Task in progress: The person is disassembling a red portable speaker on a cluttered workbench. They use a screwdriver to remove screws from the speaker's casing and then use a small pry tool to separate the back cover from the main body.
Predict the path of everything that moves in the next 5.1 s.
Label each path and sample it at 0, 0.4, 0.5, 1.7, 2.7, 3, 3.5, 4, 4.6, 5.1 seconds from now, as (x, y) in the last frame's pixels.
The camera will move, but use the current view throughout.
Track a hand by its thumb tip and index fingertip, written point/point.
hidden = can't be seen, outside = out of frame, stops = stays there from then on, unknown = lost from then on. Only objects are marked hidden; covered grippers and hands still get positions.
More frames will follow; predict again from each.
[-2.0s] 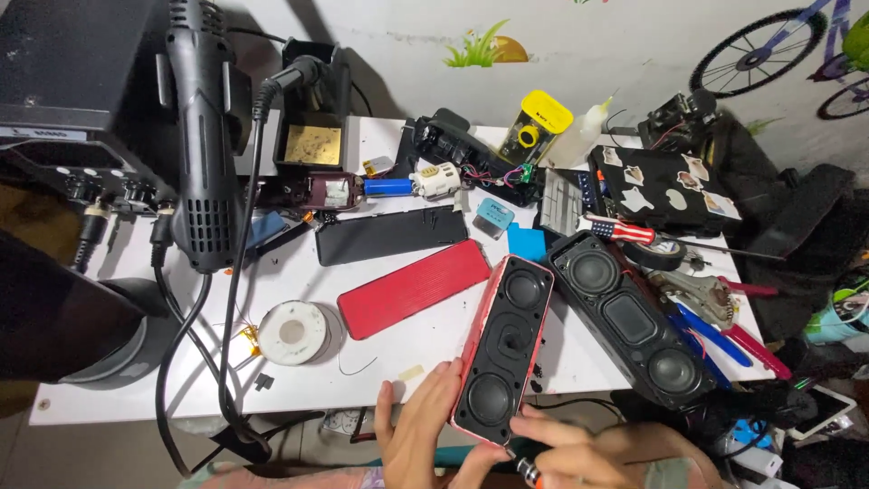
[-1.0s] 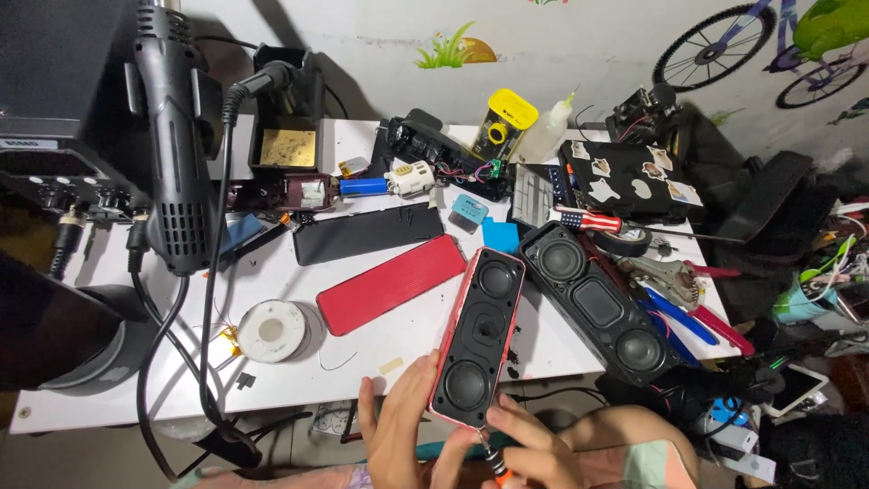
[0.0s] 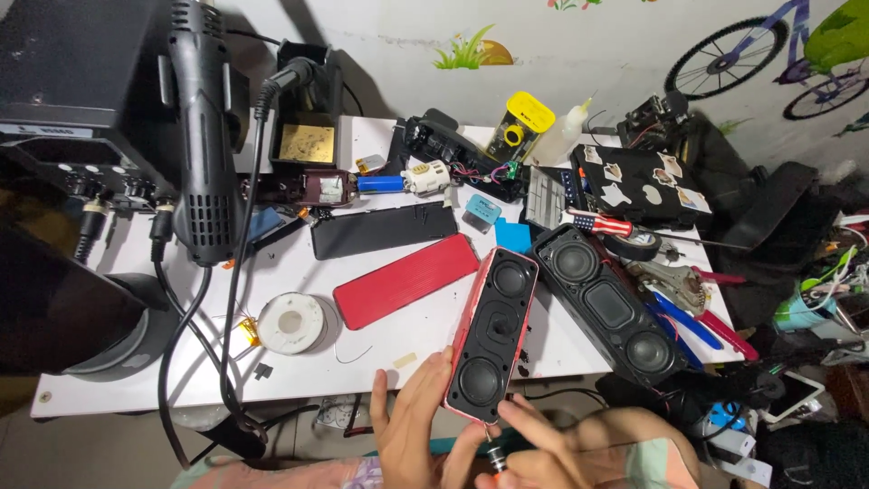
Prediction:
orange and black precision screwdriver: (502, 477) (507, 468) (511, 466) (567, 424) (555, 471) (561, 411) (563, 461) (518, 469) (584, 437) (592, 398)
left hand: (474, 417)/(448, 369) (479, 411)/(448, 366) (483, 412)/(448, 366) (487, 416)/(447, 367) (486, 416)/(445, 368) (482, 413)/(446, 368) (479, 412)/(446, 369) (480, 415)/(448, 369) (488, 419)/(444, 366) (496, 408)/(449, 364)
right hand: (468, 430)/(444, 359) (488, 468)/(489, 438) (512, 479)/(511, 477) (503, 450)/(525, 428) (519, 451)/(511, 421) (503, 426)/(520, 413) (493, 458)/(517, 441) (520, 479)/(516, 471) (554, 447)/(550, 418) (559, 388)/(548, 386)

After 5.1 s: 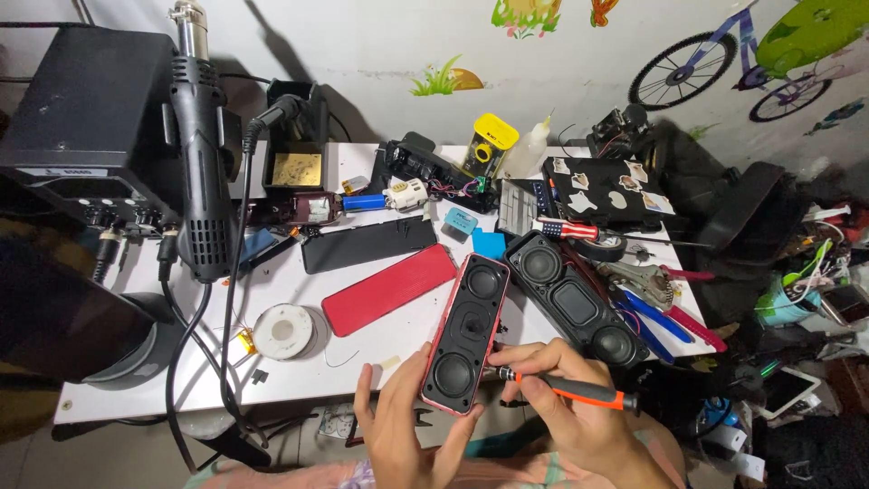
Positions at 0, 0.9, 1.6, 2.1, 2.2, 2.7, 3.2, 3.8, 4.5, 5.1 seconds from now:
orange and black precision screwdriver: (559, 387) (560, 394) (496, 356) (538, 361) (548, 378) (559, 403) (579, 409) (556, 487) (401, 330) (430, 316)
left hand: (474, 402)/(428, 361) (472, 401)/(427, 362) (472, 402)/(425, 363) (472, 401)/(424, 364) (472, 401)/(424, 364) (471, 402)/(425, 363) (468, 403)/(420, 361) (490, 470)/(492, 450) (365, 365)/(358, 365) (395, 344)/(396, 340)
right hand: (528, 379)/(521, 379) (522, 385)/(522, 387) (463, 368)/(495, 370) (495, 366)/(503, 376) (506, 371)/(508, 378) (530, 392)/(520, 392) (537, 397)/(534, 392) outside/(514, 452) (577, 244)/(576, 218) (580, 243)/(579, 217)

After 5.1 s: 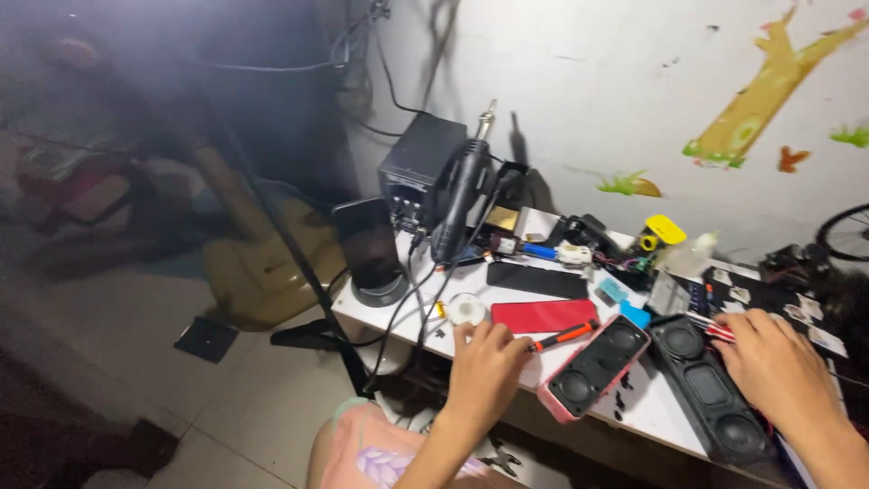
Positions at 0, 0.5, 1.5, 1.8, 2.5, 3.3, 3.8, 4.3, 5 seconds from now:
red portable speaker: (595, 368) (595, 368) (595, 368) (595, 368) (589, 362) (594, 350) stops
orange and black precision screwdriver: (559, 338) (564, 331) (576, 337) (576, 338) (593, 323) stops
American flag pattern screwdriver: (728, 334) (729, 317) (694, 312) (717, 304) (702, 326) (653, 338) (671, 333) stops
left hand: (524, 351)/(527, 347) (514, 359)/(524, 331) (515, 371)/(521, 347) (517, 376)/(523, 352) (569, 420)/(545, 364) (597, 377)/(618, 372) (625, 382)/(600, 377) (619, 378)/(583, 377) (616, 374)/(596, 376)
right hand: (715, 347)/(721, 323) (730, 319)/(734, 309) (698, 318)/(703, 306) (720, 314)/(721, 299) (708, 338)/(776, 293) (658, 355)/(701, 302) (652, 334)/(704, 301) (642, 342)/(670, 303) (656, 341)/(676, 317)

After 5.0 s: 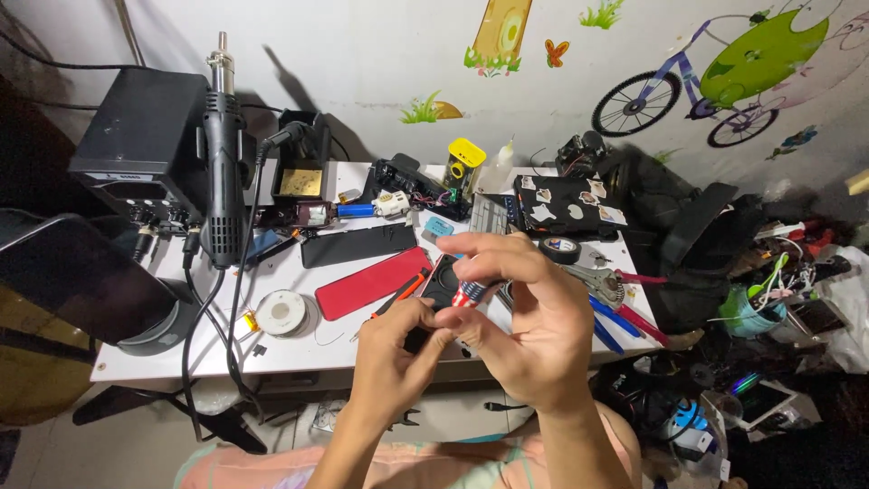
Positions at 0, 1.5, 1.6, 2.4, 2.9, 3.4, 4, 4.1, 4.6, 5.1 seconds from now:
red portable speaker: (432, 306) (428, 316) (427, 317) (429, 322) (429, 322) (435, 326) stops
American flag pattern screwdriver: (464, 296) (461, 297) (459, 295) (508, 243) (513, 224) (481, 243) (495, 234) (498, 235) (499, 247) (509, 243)
left hand: (453, 326)/(436, 335) (449, 321)/(417, 340) (451, 320)/(422, 337) (377, 317)/(394, 314) (385, 307)/(400, 311) (451, 296)/(461, 267) (475, 282)/(470, 278) (476, 280)/(468, 278) (479, 279)/(480, 277) (489, 282)/(480, 274)
right hand: (450, 308)/(465, 272) (434, 312)/(492, 232) (435, 311)/(493, 243) (487, 257)/(569, 188) (491, 237)/(568, 170) (468, 262)/(500, 189) (477, 236)/(512, 172) (478, 229)/(505, 176) (535, 225)/(492, 194) (488, 222)/(492, 181)

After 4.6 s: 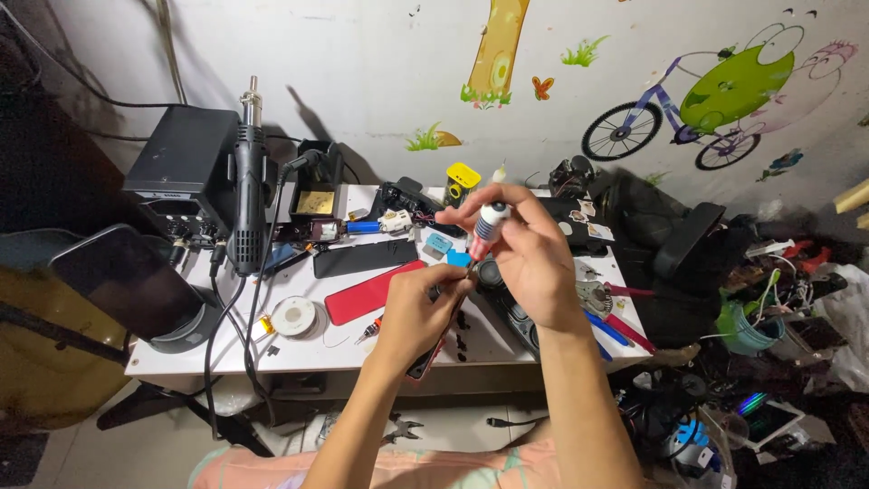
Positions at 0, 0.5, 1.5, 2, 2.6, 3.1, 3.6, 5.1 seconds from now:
American flag pattern screwdriver: (481, 244) (488, 240) (456, 214) (441, 218) (447, 218) (441, 219) (450, 215) (468, 206)
left hand: (472, 282)/(473, 280) (480, 285)/(472, 278) (365, 252)/(385, 255) (403, 263)/(413, 250) (455, 265)/(444, 262) (450, 262)/(447, 255) (454, 266)/(434, 261) (379, 231)/(391, 244)
right hand: (509, 225)/(474, 201) (470, 223)/(472, 189) (446, 227)/(477, 160) (436, 233)/(455, 167) (427, 221)/(451, 175) (447, 212)/(450, 177) (430, 206)/(443, 156) (460, 215)/(483, 164)

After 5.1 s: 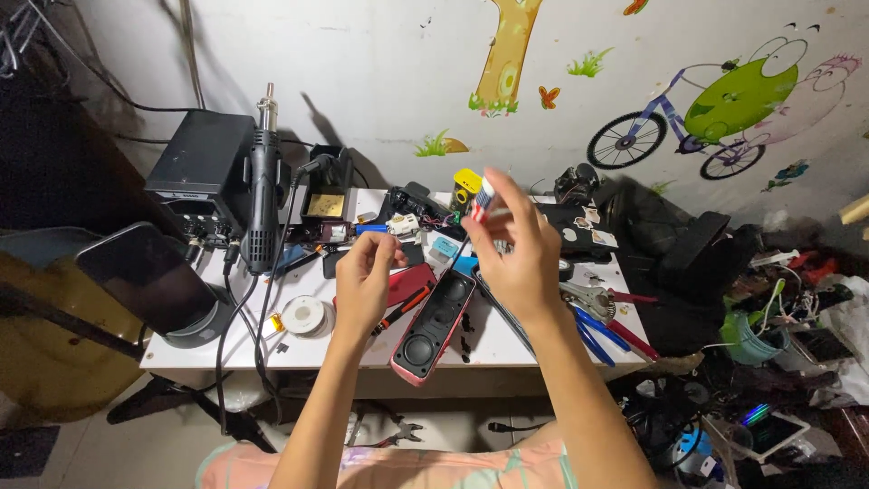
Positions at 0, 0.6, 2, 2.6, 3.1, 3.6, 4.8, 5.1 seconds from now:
red portable speaker: (434, 323) (434, 323) (433, 322) (433, 329) (433, 329) (434, 329) (427, 295) (427, 283)
American flag pattern screwdriver: (477, 215) (456, 203) (470, 203) (509, 214) (494, 225) (493, 228) (660, 250) (653, 260)
left hand: (389, 237)/(400, 250) (435, 254)/(443, 236) (473, 252)/(453, 247) (341, 262)/(359, 267) (333, 298)/(350, 301) (481, 272)/(486, 264) (430, 276)/(420, 258) (407, 266)/(421, 271)
right hand: (468, 223)/(491, 174) (461, 213)/(459, 152) (462, 207)/(492, 138) (496, 218)/(531, 161) (486, 235)/(503, 174) (490, 242)/(502, 178) (651, 243)/(769, 212) (638, 258)/(751, 229)

